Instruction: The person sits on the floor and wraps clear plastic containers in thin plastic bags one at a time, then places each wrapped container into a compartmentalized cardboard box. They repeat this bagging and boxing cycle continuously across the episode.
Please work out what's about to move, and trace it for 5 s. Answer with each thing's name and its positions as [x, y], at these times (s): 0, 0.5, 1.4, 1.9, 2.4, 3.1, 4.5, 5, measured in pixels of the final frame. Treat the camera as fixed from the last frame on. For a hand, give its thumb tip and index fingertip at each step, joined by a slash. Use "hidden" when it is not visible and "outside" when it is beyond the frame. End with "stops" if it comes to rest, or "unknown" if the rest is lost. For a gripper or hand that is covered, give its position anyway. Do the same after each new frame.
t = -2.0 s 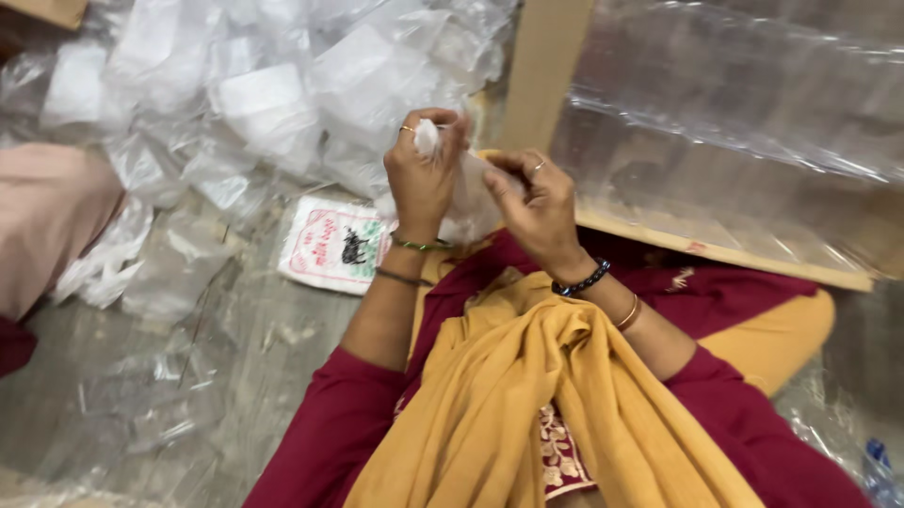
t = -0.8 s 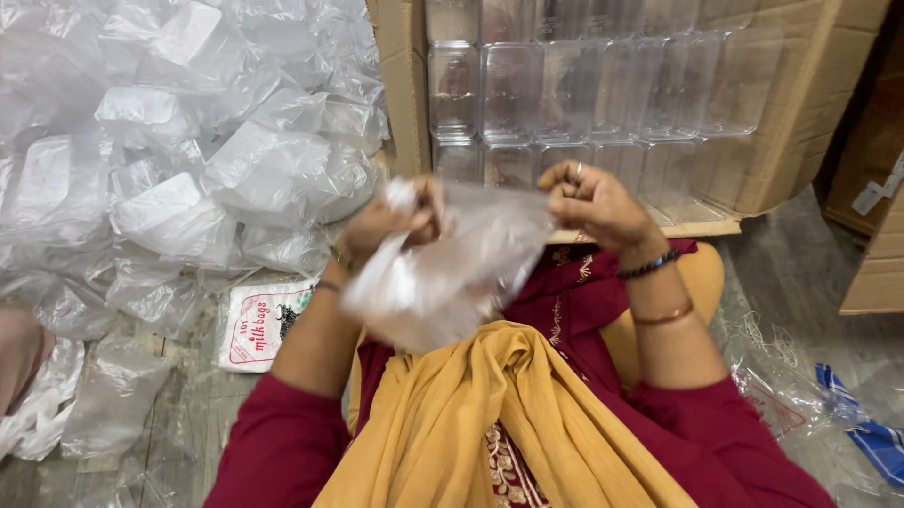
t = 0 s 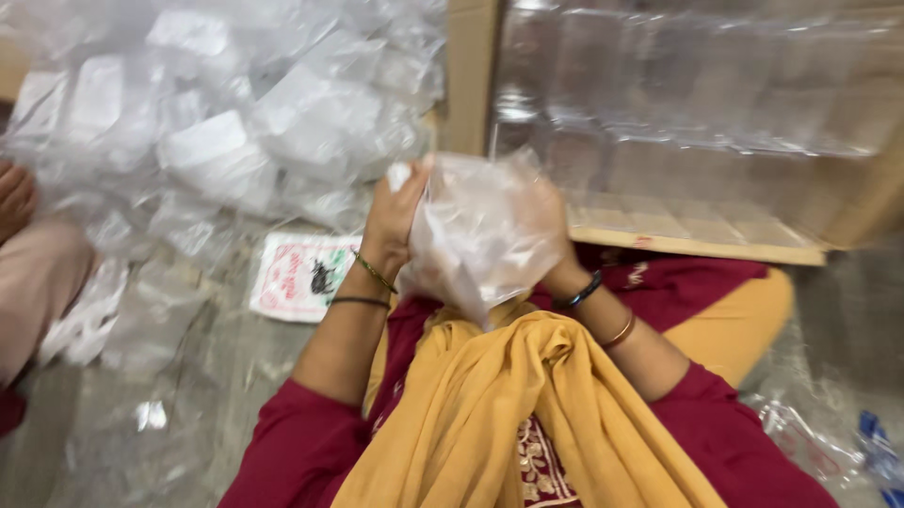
bunch of thin plastic bags: [452, 240] [391, 313] [403, 238] [474, 282] [423, 300] [485, 219] [340, 264] [442, 278]
clear plastic container: [487, 212] [355, 240] [287, 207] [287, 207] [287, 207] [287, 207] hidden hidden
thin plastic bag: [492, 226] [353, 237] [289, 210] [289, 210] [289, 210] [289, 210] hidden hidden
clear plastic container: hidden hidden hidden hidden hidden [516, 153] [285, 163] [285, 163]
thin plastic bag: hidden hidden hidden [502, 265] [518, 301] [544, 186] [291, 181] [291, 181]
left hand: [436, 150]/[441, 166] [382, 231]/[396, 237] [397, 155]/[383, 145] [484, 227]/[464, 227] [462, 241]/[479, 247] [476, 116]/[484, 124] [304, 184]/[299, 193] [435, 219]/[433, 209]
right hand: [514, 203]/[510, 188] [385, 287]/[365, 208] [418, 200]/[422, 182] [536, 203]/[528, 208] [596, 229]/[582, 207] [562, 160]/[550, 170] [359, 198]/[372, 183] [465, 219]/[471, 206]

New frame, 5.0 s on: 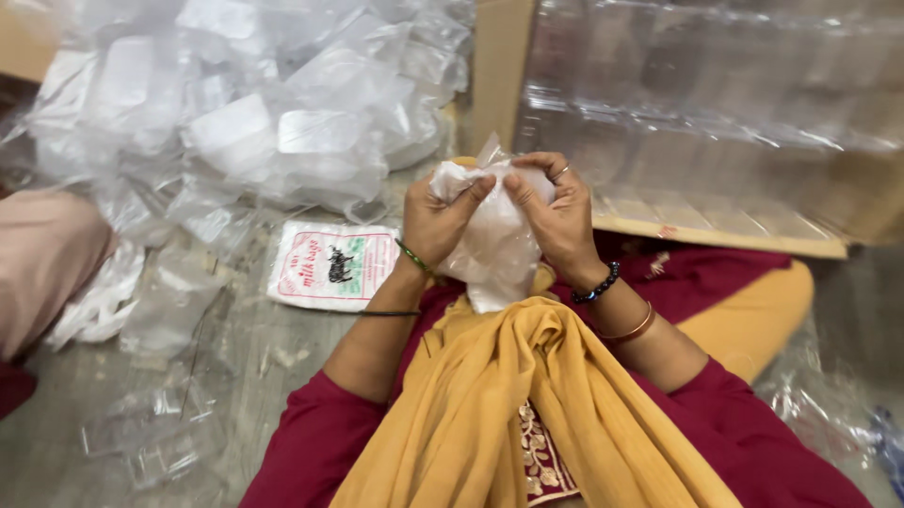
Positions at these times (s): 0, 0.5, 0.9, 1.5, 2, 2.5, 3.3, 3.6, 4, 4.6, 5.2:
bunch of thin plastic bags: [487, 240] [557, 247] [575, 190] [622, 174] [560, 164] [428, 309] [363, 136] [495, 215] [575, 226] [706, 145] [662, 169]
clear plastic container: hidden hidden hidden [671, 101] [624, 80] [476, 262] [292, 37] stops
thin plastic bag: hidden [574, 227] [653, 197] [669, 125] [600, 105] [481, 268] [298, 44] stops
clear plastic container: hidden hidden hidden hidden hidden hidden hidden hidden hidden [823, 62] [741, 86]
thin plastic bag: hidden hidden hidden hidden hidden hidden hidden hidden [608, 193] [784, 95] [727, 126]
left hand: [483, 180]/[479, 172] [590, 180]/[580, 193] [640, 97]/[644, 97] [680, 43]/[679, 51] [585, 43]/[604, 47] [460, 262]/[470, 262] [331, 51]/[336, 63] [495, 127]/[492, 113] [610, 140]/[597, 157] [823, 9]/[831, 4] [735, 25]/[739, 44]
right hand: [513, 179]/[517, 168] [628, 174]/[616, 176] [718, 133]/[715, 123] [731, 86]/[733, 101] [694, 80]/[688, 107] [473, 221]/[492, 230] [443, 155]/[455, 118] [530, 117]/[529, 118] [661, 145]/[649, 150] outside [819, 56]/[796, 40]

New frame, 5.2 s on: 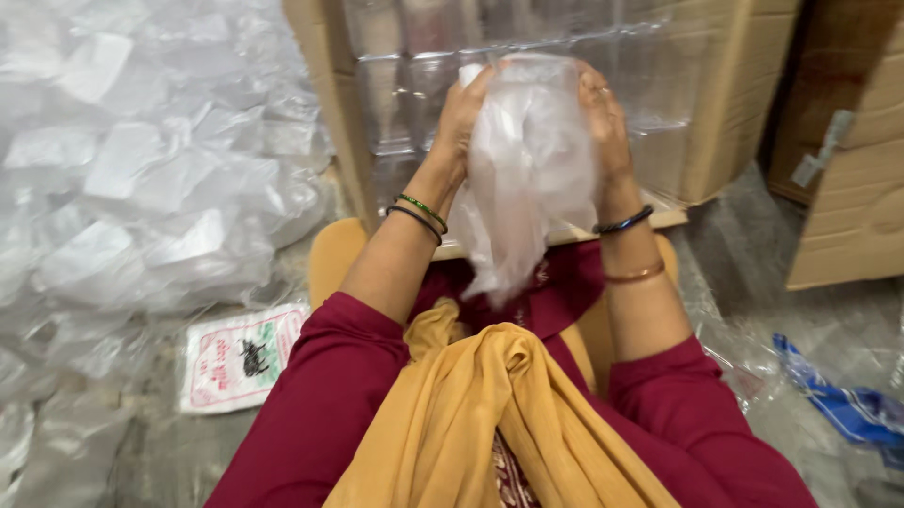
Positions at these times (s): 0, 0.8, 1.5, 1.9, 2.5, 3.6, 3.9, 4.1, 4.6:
bunch of thin plastic bags: [501, 198] [348, 340] [297, 320] [269, 315] [307, 340] [315, 351] [246, 313] [202, 291] [379, 303]
clear plastic container: [537, 113] [348, 258] [385, 235] [377, 240] [352, 269] [290, 254] [195, 232] [127, 216] [127, 216]
thin plastic bag: [540, 148] [317, 216] [330, 212] [315, 226] [335, 275] [283, 250] [196, 239] [136, 232] [136, 232]
left hand: [508, 67]/[522, 79] [311, 273]/[308, 271] [336, 265]/[332, 244] [323, 274]/[320, 248] [310, 259]/[291, 263] [284, 306]/[277, 291] [155, 236]/[184, 259] [159, 226]/[153, 248] [370, 236]/[364, 233]
right hand: [582, 78]/[566, 66] [358, 269]/[366, 242] [377, 267]/[398, 215] [375, 278]/[353, 233] [375, 313]/[347, 297] [324, 276]/[329, 249] [314, 298]/[319, 261] [327, 269]/[331, 240] [416, 218]/[413, 226]

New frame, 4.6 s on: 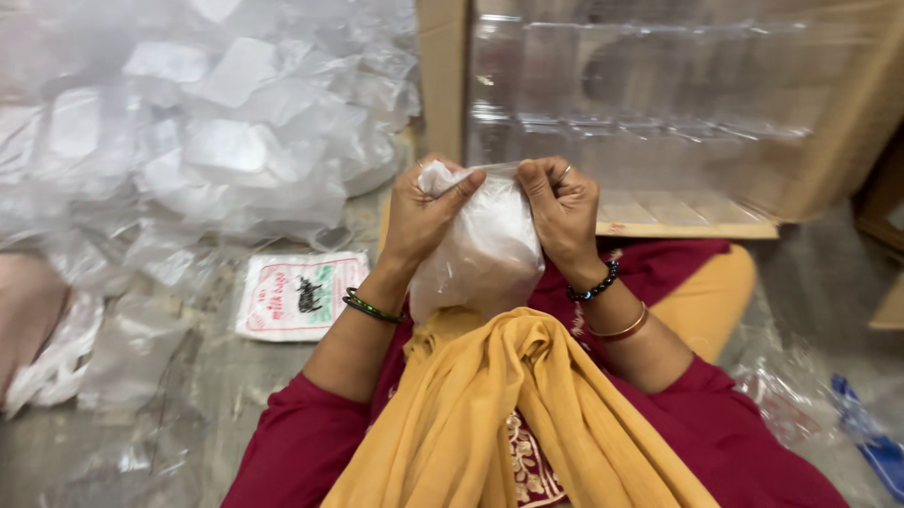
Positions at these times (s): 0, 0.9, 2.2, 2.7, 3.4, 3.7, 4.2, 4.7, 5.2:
bunch of thin plastic bags: [473, 247] [677, 153] [468, 247] [283, 147] [496, 240] [487, 269] [533, 223] [657, 232] [639, 233]
clear plastic container: hidden [787, 88] [543, 176] hidden hidden hidden hidden hidden hidden
thin plastic bag: [497, 226] [761, 116] [546, 183] hidden hidden hidden hidden hidden hidden
clear plastic container: hidden hidden hidden hidden hidden hidden [556, 153] [742, 162] [771, 160]
thin plastic bag: hidden hidden hidden hidden [519, 205] [513, 227] [553, 187] [724, 194] [749, 195]
left hand: [481, 177]/[473, 175] [762, 30]/[772, 24] [477, 153]/[493, 178] [219, 14]/[203, 57] [499, 188]/[498, 178] [489, 222]/[491, 239] [523, 133]/[523, 126] [678, 143]/[675, 139] [698, 140]/[685, 142]
right hand: [527, 169]/[519, 178] [825, 47]/[829, 48] [603, 183]/[603, 197] [546, 188]/[554, 198] [538, 164]/[527, 179] [542, 210]/[530, 220] [583, 143]/[583, 129] [754, 155]/[758, 143] [771, 141]/[762, 148]

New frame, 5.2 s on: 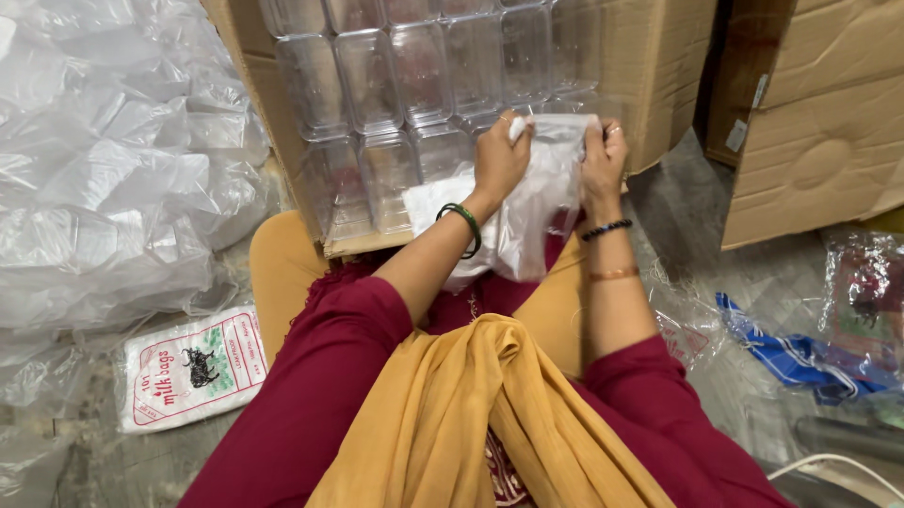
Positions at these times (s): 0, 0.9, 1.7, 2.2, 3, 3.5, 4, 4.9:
bunch of thin plastic bags: [508, 219] [529, 268] [520, 280] [298, 329] [241, 325] [270, 325] [278, 374] [317, 284]
clear plastic container: [558, 141] [600, 233] [584, 236] [297, 207] [12, 256] stops
thin plastic bag: [554, 176] [590, 252] [579, 235] [290, 212] [28, 260] stops
left hand: [532, 120]/[524, 123] [561, 203]/[562, 205] [591, 225]/[592, 226] [322, 246]/[327, 244] [266, 211]/[239, 206] [289, 240]/[270, 230] [324, 291]/[290, 302] [375, 220]/[359, 216]
right hand: [591, 108]/[586, 116] [632, 223]/[617, 244] [576, 248]/[610, 203] [356, 230]/[367, 187] [338, 213]/[332, 190] [352, 246]/[348, 241] [353, 160]/[347, 128] [694, 280]/[695, 278]

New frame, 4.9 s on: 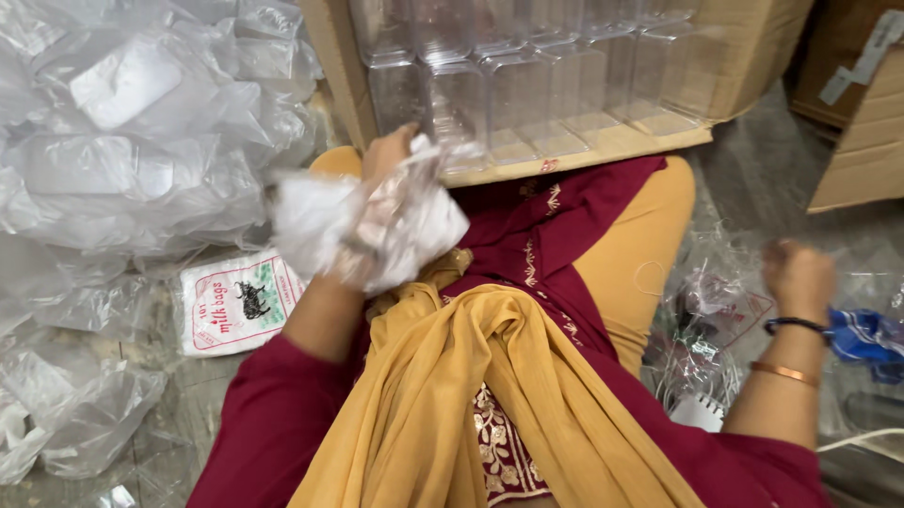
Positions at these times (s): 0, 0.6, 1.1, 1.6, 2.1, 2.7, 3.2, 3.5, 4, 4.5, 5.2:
bunch of thin plastic bags: [374, 223] [327, 254] [304, 280] [332, 236] [344, 239] [333, 255] [328, 269] [349, 280] [381, 282] [376, 291] [285, 324]
clear plastic container: [459, 113] [459, 113] [453, 110] [453, 109] [418, 127] [477, 207] [391, 162] [415, 153] [419, 161] [417, 174] [348, 234]
left hand: [436, 159]/[420, 154] [381, 188]/[362, 171] [351, 216]/[329, 189] [382, 167]/[377, 130] [372, 165]/[393, 132] [407, 212]/[427, 153] [341, 183]/[379, 121] [406, 186]/[397, 121] [430, 193]/[400, 120] [433, 214]/[395, 131] [384, 285]/[311, 198]
right hand: [765, 245]/[766, 243] [449, 132]/[484, 70] [432, 133]/[453, 62] [464, 93]/[472, 77] [446, 178]/[452, 97] [539, 254]/[529, 200] [523, 218]/[532, 148] [455, 191]/[476, 129] [461, 194]/[476, 122] [463, 203]/[473, 130] [368, 228]/[368, 192]

